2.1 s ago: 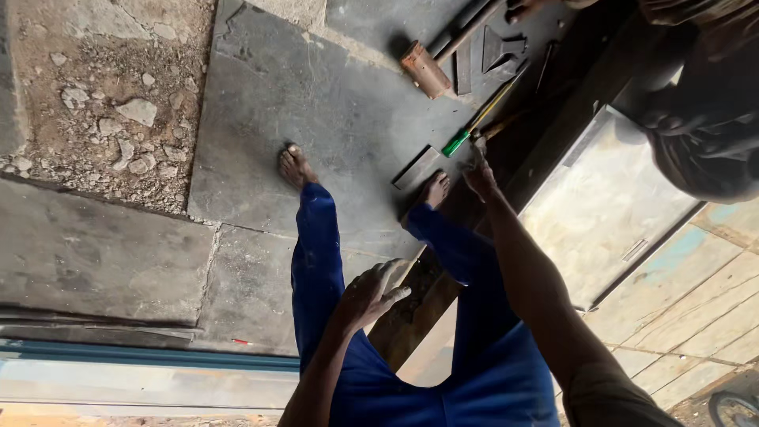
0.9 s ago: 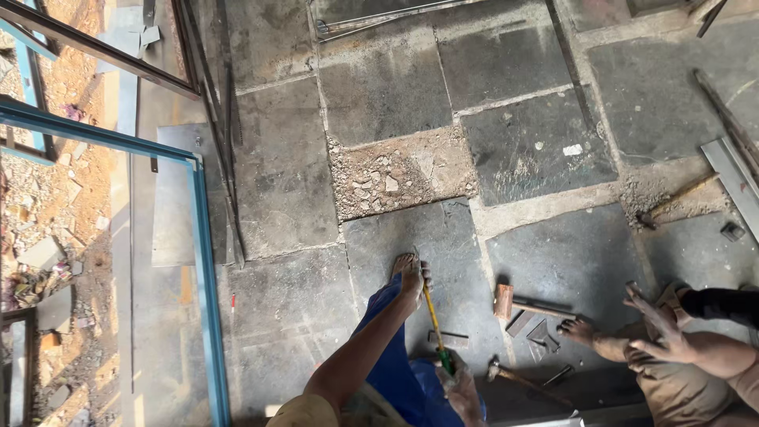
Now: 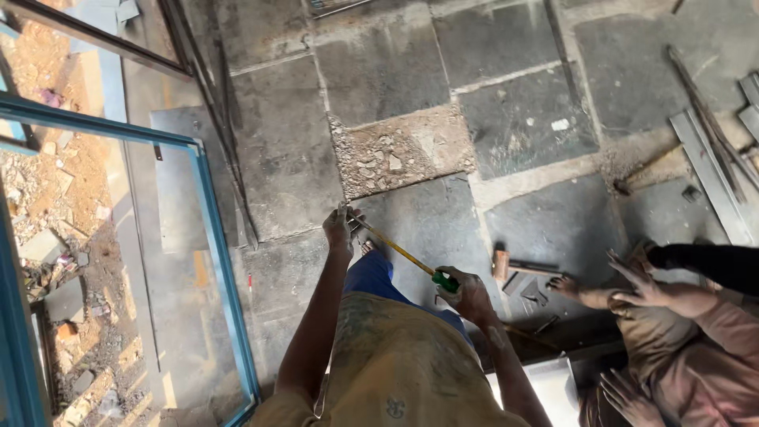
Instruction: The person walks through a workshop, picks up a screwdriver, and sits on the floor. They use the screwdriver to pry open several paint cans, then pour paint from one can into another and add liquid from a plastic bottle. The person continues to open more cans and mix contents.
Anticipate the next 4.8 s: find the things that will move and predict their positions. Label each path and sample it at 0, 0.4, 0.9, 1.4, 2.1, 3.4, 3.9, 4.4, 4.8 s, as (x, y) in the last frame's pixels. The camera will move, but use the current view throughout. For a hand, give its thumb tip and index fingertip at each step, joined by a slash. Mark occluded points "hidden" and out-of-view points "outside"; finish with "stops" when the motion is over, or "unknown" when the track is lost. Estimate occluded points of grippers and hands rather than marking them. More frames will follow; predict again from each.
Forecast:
long yellow screwdriver with green handle: (401, 251) (275, 176) (134, 57) outside outside (460, 76) (565, 85) (616, 121) (636, 126)
left hand: (341, 194)/(353, 200) (202, 139)/(230, 131) (113, 4)/(116, 5) outside outside (485, 88)/(466, 95) (614, 96)/(592, 94) (662, 128)/(636, 121) (687, 133)/(664, 125)
right hand: (432, 288)/(434, 266) (299, 197)/(301, 179) outside outside/(266, 12) (233, 110)/(238, 121) (637, 260)/(647, 274) outside outside (710, 208)/(692, 213)

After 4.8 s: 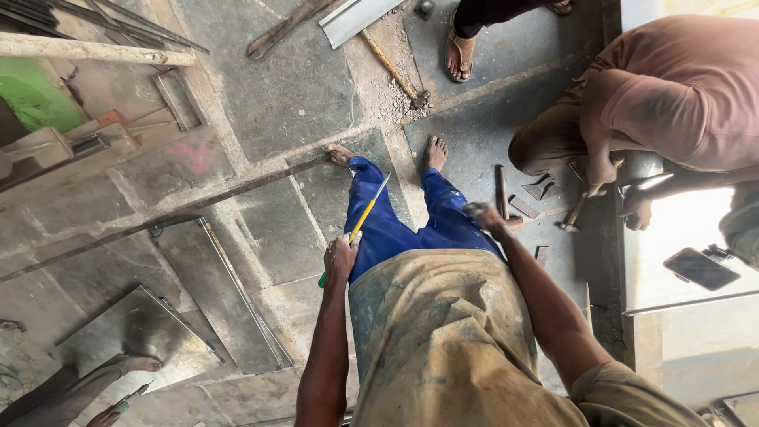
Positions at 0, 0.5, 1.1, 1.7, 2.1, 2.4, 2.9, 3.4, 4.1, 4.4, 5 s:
long yellow screwdriver with green handle: (355, 230) (381, 231) (376, 228) (354, 198) (282, 147) (307, 221) (306, 354) outside outside outside outside
left hand: (365, 223)/(357, 234) (385, 227)/(373, 231) (382, 221)/(372, 226) (366, 191)/(357, 192) (317, 154)/(345, 158) (214, 234)/(238, 207) (235, 422)/(229, 386) outside outside outside outside
right hand: (446, 198)/(448, 190) (485, 181)/(486, 178) (456, 181)/(459, 175) (405, 184)/(406, 155) (347, 211)/(343, 193) (363, 216)/(355, 215) (361, 320)/(359, 312) (301, 420)/(301, 414) outside outside outside

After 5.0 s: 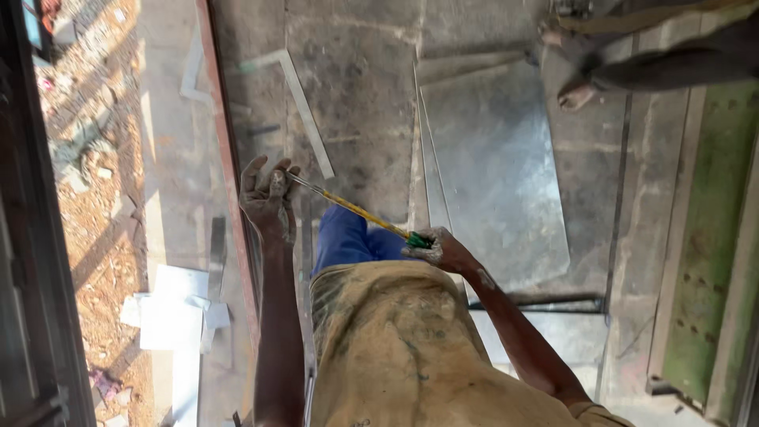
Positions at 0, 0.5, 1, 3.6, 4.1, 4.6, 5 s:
long yellow screwdriver with green handle: (361, 212) outside outside hidden hidden hidden hidden
left hand: (280, 172)/(262, 153) outside outside outside outside outside outside
right hand: (405, 255)/(414, 255) outside outside unknown

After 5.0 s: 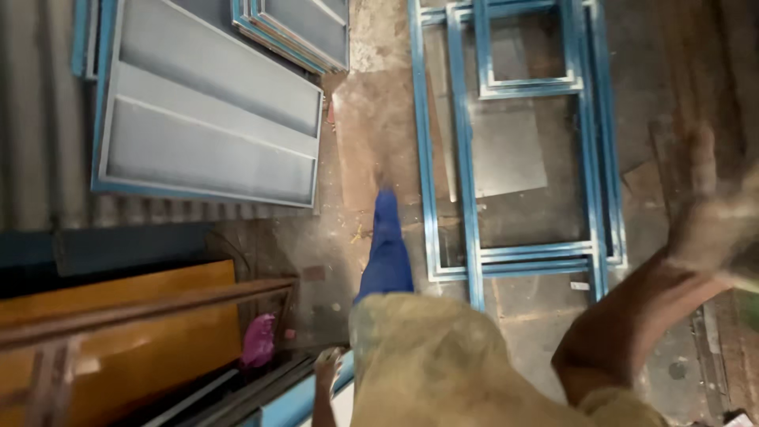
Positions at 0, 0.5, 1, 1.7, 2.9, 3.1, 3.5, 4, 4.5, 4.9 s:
left hand: (347, 336)/(343, 329) outside/(293, 3) outside outside outside outside outside outside outside outside

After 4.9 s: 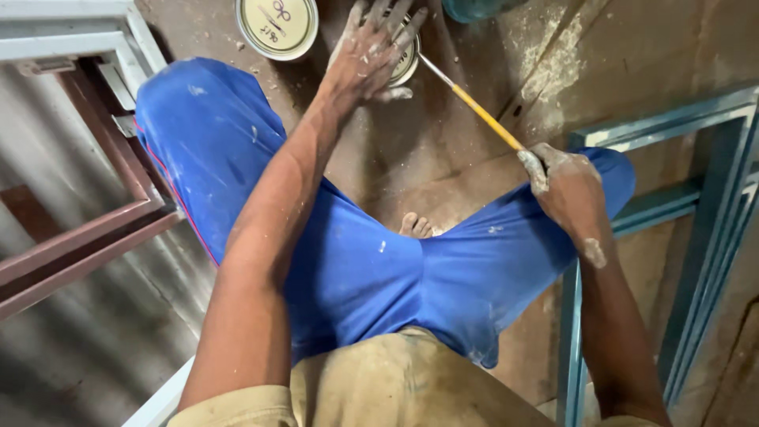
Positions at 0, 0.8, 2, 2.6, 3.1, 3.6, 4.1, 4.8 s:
long yellow screwdriver with green handle: (489, 121) (517, 99) (451, 111) (443, 116) (451, 133) (438, 133) (433, 124) (422, 119)
small paint can: (384, 55) (391, 57) hidden (369, 57) (371, 63) (361, 60) (352, 69) (348, 67)
round cream paint can lid: (384, 50) (391, 52) hidden (370, 52) (371, 57) (362, 54) (353, 61) (348, 61)
left hand: (407, 99)/(423, 10) (402, 104)/(438, 27) unknown
right hand: (525, 154)/(531, 155) (570, 138)/(586, 136) (481, 156)/(484, 157) (470, 167)/(467, 164) (474, 181)/(477, 180) (457, 174)/(462, 175) (442, 152)/(450, 153) (434, 146)/(438, 149)

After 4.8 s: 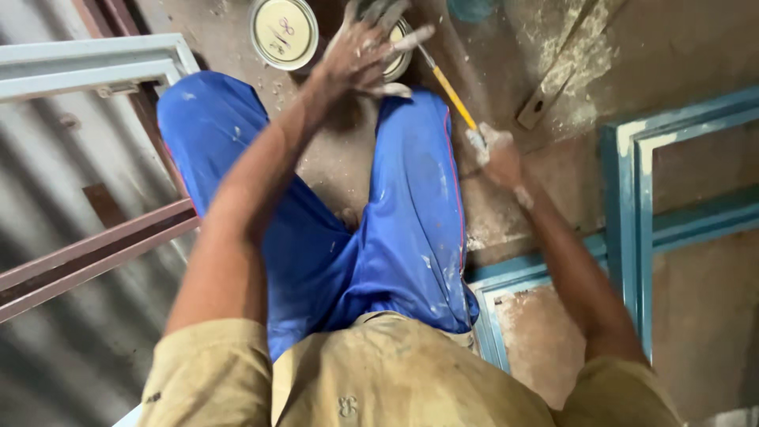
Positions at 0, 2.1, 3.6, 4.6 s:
long yellow screwdriver with green handle: (458, 104) (456, 99) (441, 114) (484, 202)
small paint can: (379, 53) (378, 60) (384, 51) (400, 29)
round cream paint can lid: (379, 47) (363, 52) (363, 58) (318, 62)
left hand: (410, 93)/(422, 23) (378, 87)/(390, 13) (387, 79)/(378, 28) (276, 28)/(324, 14)
right hand: (470, 131)/(476, 135) (478, 140)/(478, 138) (456, 147)/(459, 154) (478, 231)/(464, 248)

